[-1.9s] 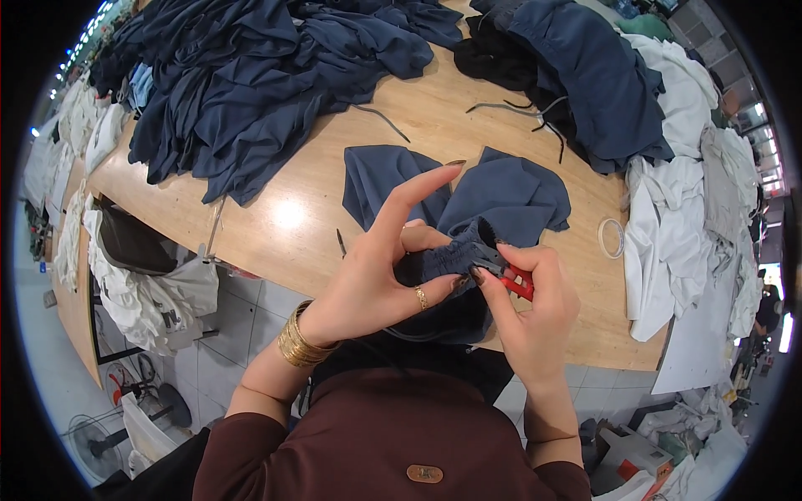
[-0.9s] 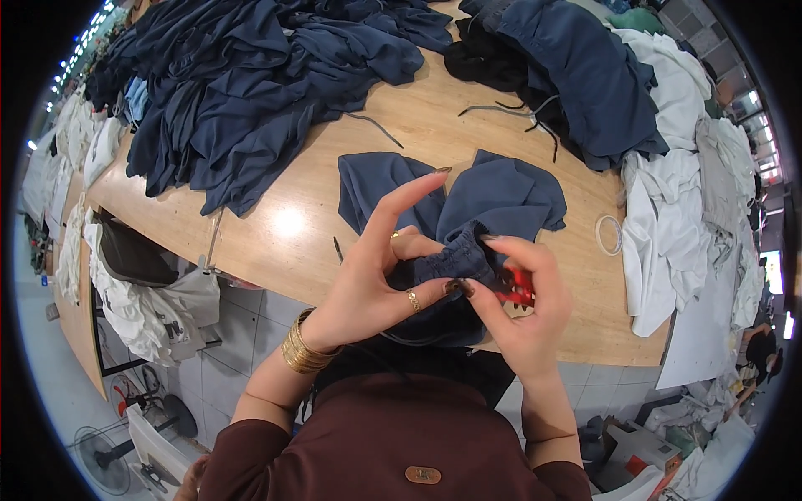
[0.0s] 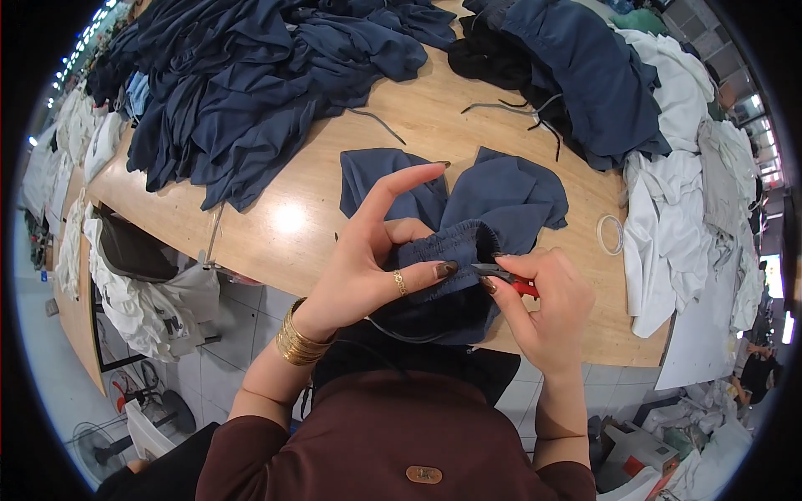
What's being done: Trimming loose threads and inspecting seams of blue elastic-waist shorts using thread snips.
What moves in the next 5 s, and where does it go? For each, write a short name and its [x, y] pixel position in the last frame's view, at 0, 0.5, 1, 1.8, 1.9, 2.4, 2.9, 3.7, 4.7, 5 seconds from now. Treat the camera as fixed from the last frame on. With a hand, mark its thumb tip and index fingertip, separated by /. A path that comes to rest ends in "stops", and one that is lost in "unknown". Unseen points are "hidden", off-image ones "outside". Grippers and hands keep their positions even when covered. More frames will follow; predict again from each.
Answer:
red thread snips: [509, 278] [507, 278] [507, 278] [507, 279] [507, 279] [515, 278] [495, 284] [494, 305] [515, 295] [512, 284]
left hand: [441, 272]/[433, 170] [443, 274]/[438, 169] [445, 274]/[437, 172] [444, 274]/[436, 172] [444, 274]/[436, 172] [445, 273]/[436, 172] [447, 272]/[447, 176] [455, 269]/[452, 184] [453, 261]/[449, 175] [460, 272]/[452, 174]

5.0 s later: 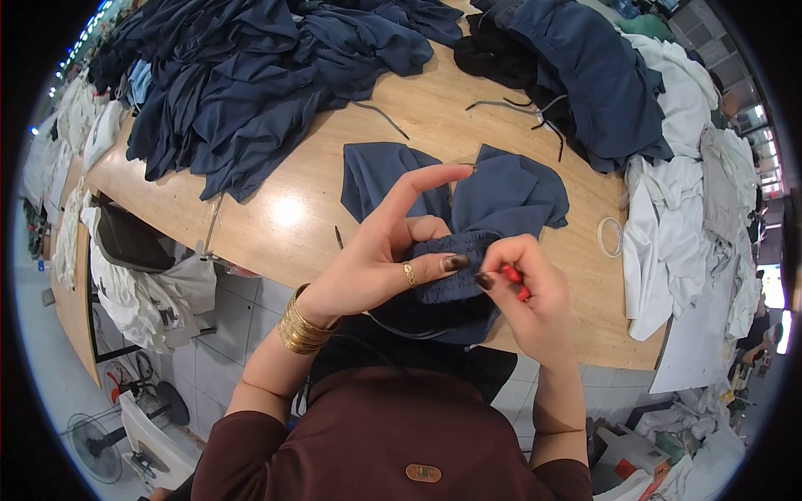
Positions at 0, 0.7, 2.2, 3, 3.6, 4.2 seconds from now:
blue elastic-waist shorts: [456, 238] [455, 239] [454, 237] [455, 237] [456, 238] [442, 213]
red thread snips: [515, 282] [532, 280] [504, 288] [507, 291] [533, 261] [561, 244]
left hand: [464, 267]/[459, 169] [464, 263]/[457, 166] [449, 260]/[445, 159] [446, 264]/[446, 163] [449, 262]/[447, 159] [328, 214]/[337, 199]
right hand: [481, 281]/[489, 268] [494, 280]/[503, 262] [475, 295]/[504, 279] [474, 295]/[504, 283] [488, 275]/[515, 244] [556, 239]/[554, 209]

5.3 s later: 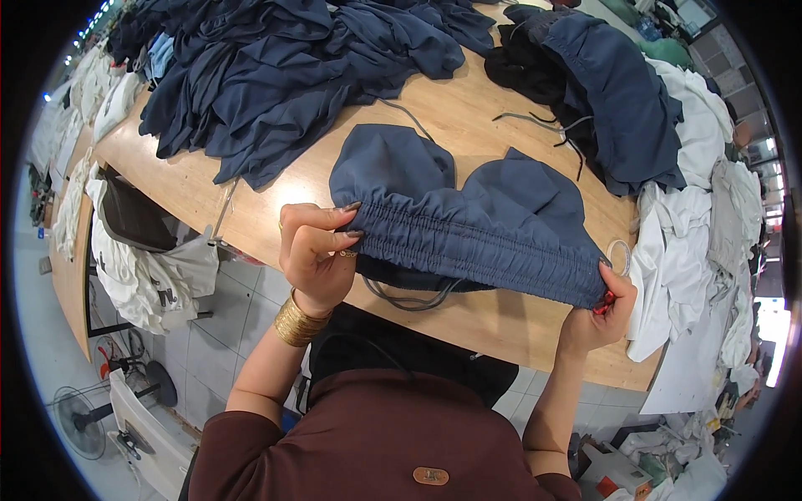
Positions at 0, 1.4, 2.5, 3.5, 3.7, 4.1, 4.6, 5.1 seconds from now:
blue elastic-waist shorts: [464, 225] [470, 231] [485, 249] [503, 250] stops
red thread snips: [605, 301] [549, 309] [530, 272] [543, 309] [551, 302] [574, 330] [584, 324] [560, 315]
left hand: [351, 225]/[343, 238] [477, 295]/[504, 300] [474, 278]/[474, 289] [458, 271]/[469, 252] [446, 261]/[466, 248] [408, 215]/[444, 206] [420, 211]/[464, 214] [463, 274]/[470, 266]
right hand: [579, 271]/[602, 264] [531, 295]/[543, 274] [510, 252]/[519, 262] [508, 297]/[516, 289] [518, 293]/[518, 294] [544, 325]/[548, 325] [555, 315]/[559, 315] [529, 309]/[538, 299]

